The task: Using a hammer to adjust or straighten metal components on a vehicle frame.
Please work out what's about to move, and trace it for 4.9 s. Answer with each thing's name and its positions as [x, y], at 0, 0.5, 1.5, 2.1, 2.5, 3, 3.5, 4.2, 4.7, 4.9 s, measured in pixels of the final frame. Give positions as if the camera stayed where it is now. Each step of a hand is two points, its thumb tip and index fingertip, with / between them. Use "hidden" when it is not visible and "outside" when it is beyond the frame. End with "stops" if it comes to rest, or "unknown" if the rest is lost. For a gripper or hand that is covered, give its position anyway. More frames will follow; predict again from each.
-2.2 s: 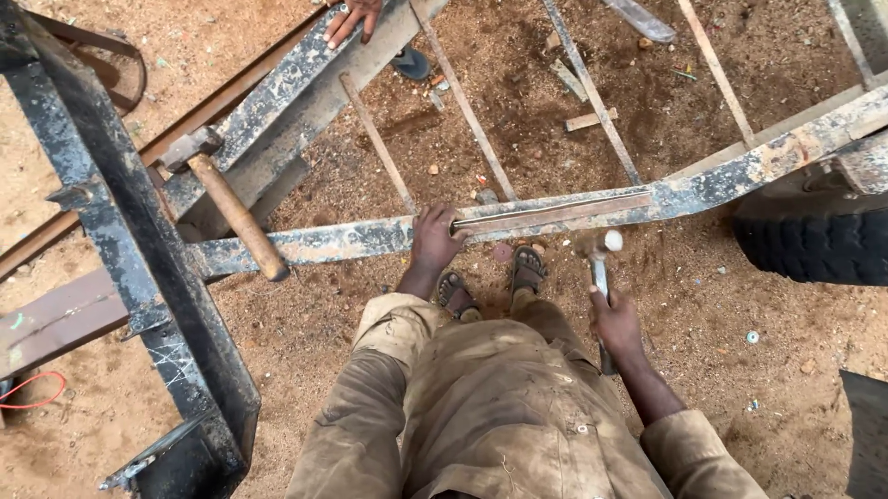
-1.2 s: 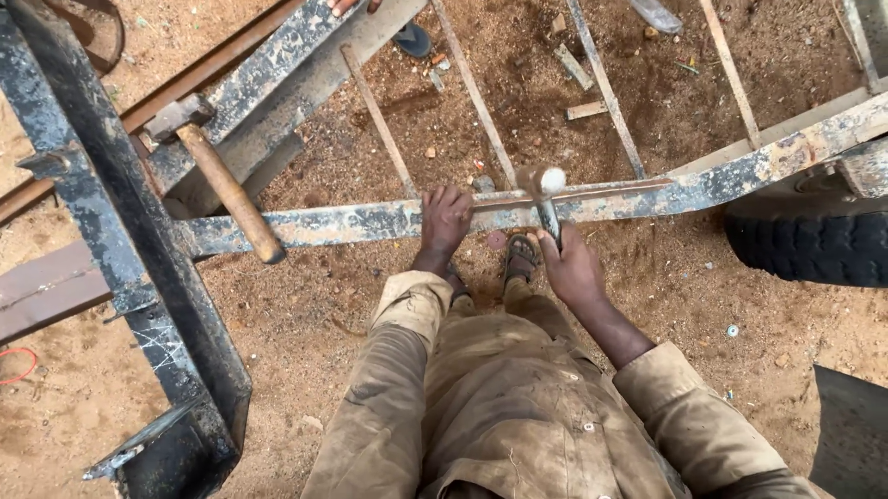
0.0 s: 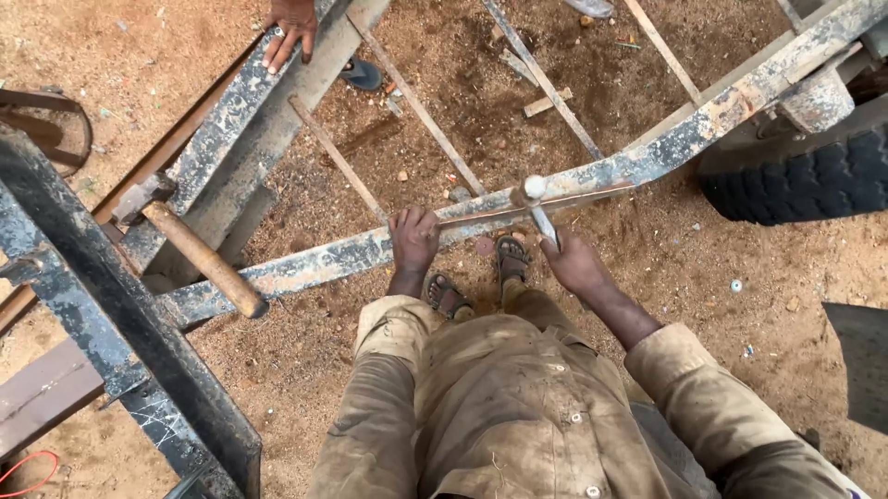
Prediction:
ball-peen hammer with metal handle: [544, 222] [572, 210] [586, 205] [596, 189] [591, 199] [611, 188] [621, 258] [638, 291] [659, 325] [664, 333]
short rusty angle iron strip: [524, 209] [524, 201] [513, 205] [512, 203] [507, 203] [512, 204] [517, 233] [517, 266] [709, 250] [754, 245]
left hand: [436, 224]/[432, 224] [435, 224]/[431, 220] [425, 231]/[420, 228] [426, 230]/[419, 231] [424, 233]/[418, 232] [423, 233]/[418, 233] [439, 234]/[426, 221] [491, 288]/[490, 292] [679, 301]/[677, 307] [744, 294]/[744, 302]
right hand: [545, 241]/[553, 233] [570, 227]/[572, 235] [582, 223]/[588, 237] [595, 209]/[599, 212] [588, 217]/[591, 217] [607, 206]/[613, 219] [615, 272]/[612, 282] [634, 304]/[628, 318] [655, 332]/[654, 351] [663, 344]/[666, 356]

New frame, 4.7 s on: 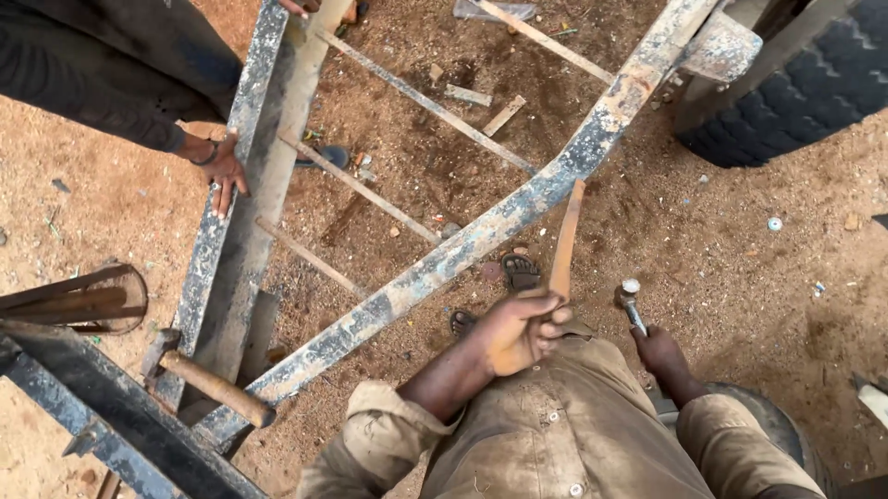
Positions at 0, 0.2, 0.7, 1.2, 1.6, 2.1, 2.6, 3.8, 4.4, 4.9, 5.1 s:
ball-peen hammer with metal handle: [635, 317] [649, 324] [641, 351] [618, 319] [589, 284] [559, 242] [534, 240] [566, 229] [564, 214] [580, 242] [591, 274]
short rusty angle iron strip: [566, 243] [594, 229] [602, 221] [525, 193] [509, 193] [523, 186] [522, 195] [513, 207] [508, 212] [496, 217] [496, 215]
left hand: [555, 296]/[556, 302] [600, 275]/[604, 282] [611, 277]/[619, 287] [470, 261]/[466, 264] [440, 260]/[428, 256] [476, 244]/[479, 235] [471, 249]/[473, 242] [463, 260]/[467, 247] [458, 261]/[460, 246] [501, 234]/[507, 238] [500, 227]/[508, 228]
right hand: [631, 326]/[641, 345] [648, 336]/[660, 347] [639, 360]/[652, 370] [618, 330]/[632, 340] [591, 296]/[599, 308] [558, 255]/[569, 259] [539, 251]/[548, 243] [554, 236]/[567, 230] [561, 222]/[575, 218] [581, 254]/[591, 271] [591, 281]/[607, 296]

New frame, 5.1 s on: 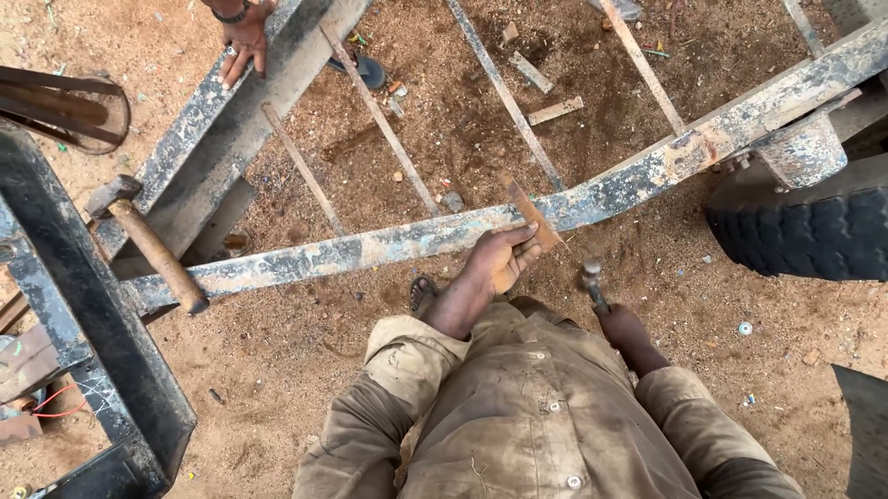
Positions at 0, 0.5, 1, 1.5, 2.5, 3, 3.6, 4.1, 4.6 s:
ball-peen hammer with metal handle: [598, 297] [625, 347] [608, 301] [609, 318] [614, 310] [620, 321] [634, 307] [635, 267] [621, 219]
short rusty angle iron strip: [530, 213] [537, 223] [534, 228] [529, 221] [562, 204] [522, 251] [530, 225] [528, 225] [516, 227]
left hand: [529, 228]/[536, 231] [528, 231]/[535, 234] [525, 241]/[531, 244] [526, 238]/[534, 242] [606, 215]/[611, 217] [556, 249]/[556, 256] [565, 216]/[557, 218] [515, 227]/[507, 222] [507, 230]/[504, 221]
right hand: [595, 304]/[604, 323] [621, 355]/[634, 368] [603, 311]/[619, 325] [606, 332]/[619, 342] [609, 321]/[622, 336] [613, 331]/[624, 341] [626, 316]/[633, 331] [628, 281]/[637, 288] [616, 239]/[627, 240]

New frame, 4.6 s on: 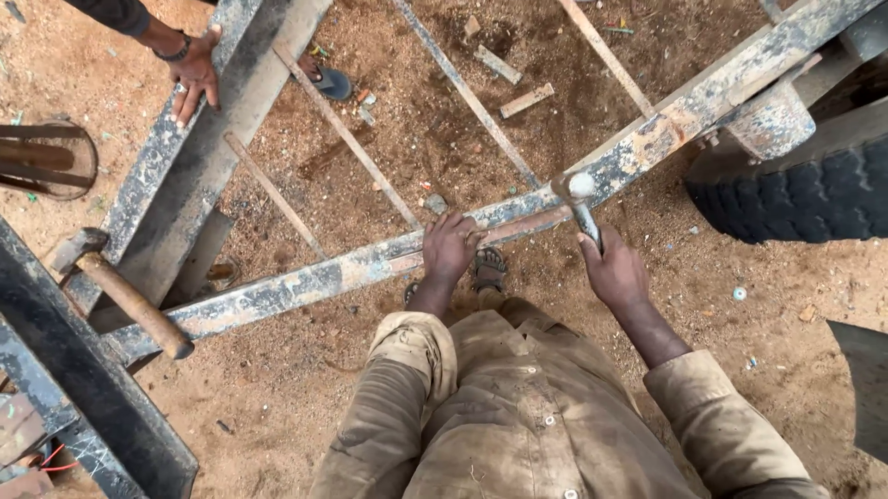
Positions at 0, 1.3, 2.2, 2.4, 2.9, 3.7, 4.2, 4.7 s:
ball-peen hammer with metal handle: [586, 220] [570, 236] [560, 234] [567, 233] [576, 229] [573, 225] [583, 224] [596, 302]
short rusty angle iron strip: [486, 237] [480, 243] [484, 239] [488, 241] [467, 246] [470, 250] [474, 245] [486, 242]
left hand: [477, 241]/[474, 233] [477, 241]/[469, 231] [479, 242]/[468, 229] [479, 248]/[467, 232] [497, 233]/[472, 202] [495, 233]/[485, 211] [495, 231]/[486, 209] [431, 269]/[421, 259]
right hand: [583, 241]/[594, 240] [564, 247]/[580, 237] [561, 255]/[571, 249] [563, 254]/[576, 248] [572, 250]/[586, 249] [575, 243]/[590, 233] [571, 239]/[587, 229] [593, 318]/[606, 322]

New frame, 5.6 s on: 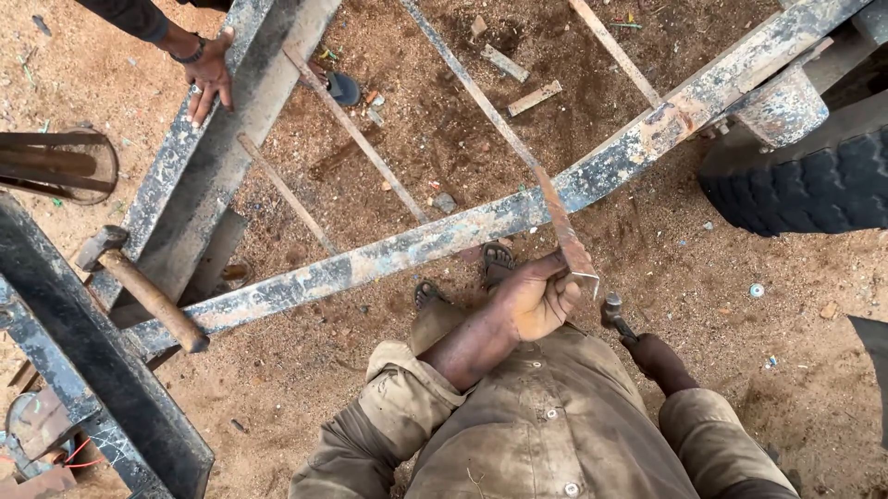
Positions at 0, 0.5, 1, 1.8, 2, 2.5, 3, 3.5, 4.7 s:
ball-peen hammer with metal handle: [623, 328] [619, 322] [624, 330] [607, 298] [591, 294] [559, 270] [525, 246] [529, 239] [533, 249]
short rusty angle iron strip: [562, 226] [559, 218] [513, 241] [519, 208] [513, 204] [501, 227] [499, 231] [501, 234] [506, 230]
left hand: [566, 254]/[578, 256] [565, 245]/[575, 252] [510, 291]/[524, 280] [450, 255]/[451, 245] [451, 243]/[442, 228] [465, 238]/[452, 232] [457, 241]/[453, 236] [457, 240]/[454, 235] [441, 254]/[431, 245]
right hand: [620, 336]/[636, 356] [615, 328]/[630, 347] [621, 338]/[636, 360] [606, 309]/[622, 321] [592, 310]/[604, 322] [554, 282]/[568, 276] [526, 262]/[542, 255] [531, 257]/[545, 251] [530, 268]/[544, 256]

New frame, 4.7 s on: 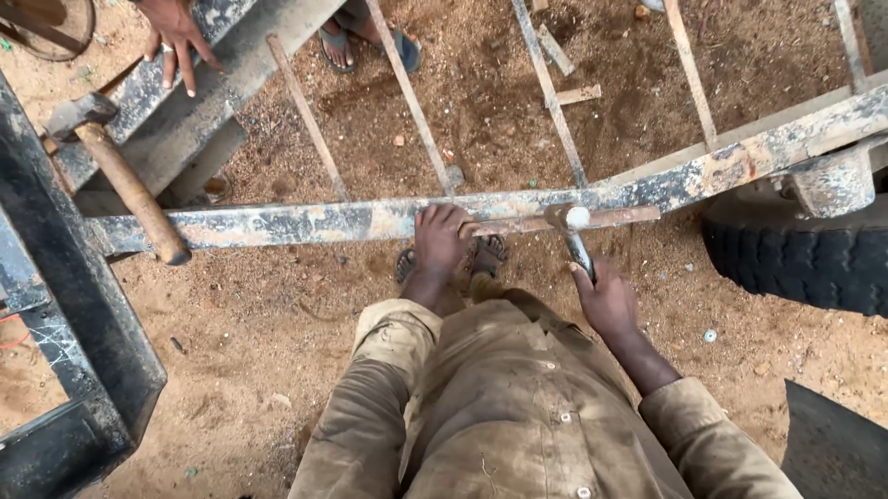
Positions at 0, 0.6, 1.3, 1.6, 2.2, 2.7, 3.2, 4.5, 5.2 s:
ball-peen hammer with metal handle: [579, 249] [581, 256] [661, 292] [635, 333] [628, 342] [625, 328] [604, 284] [569, 216] [589, 206]
short rusty angle iron strip: [552, 222] [555, 228] [695, 258] [724, 249] [588, 249] [523, 215] [521, 215] [502, 227] [508, 224]
left hand: [475, 229]/[467, 217] [474, 232]/[471, 226] [666, 308]/[676, 314] [712, 291]/[727, 305] [519, 281]/[515, 282] [434, 224]/[421, 208] [488, 233]/[492, 217] [478, 234]/[491, 224] [477, 227]/[487, 223]
right hand: [574, 269]/[586, 259] [577, 276]/[587, 282] [651, 307]/[643, 319] [627, 327]/[628, 338] [627, 353]/[633, 370] [623, 337]/[633, 357] [603, 302]/[608, 302] [576, 227]/[589, 212] [594, 222]/[608, 207]

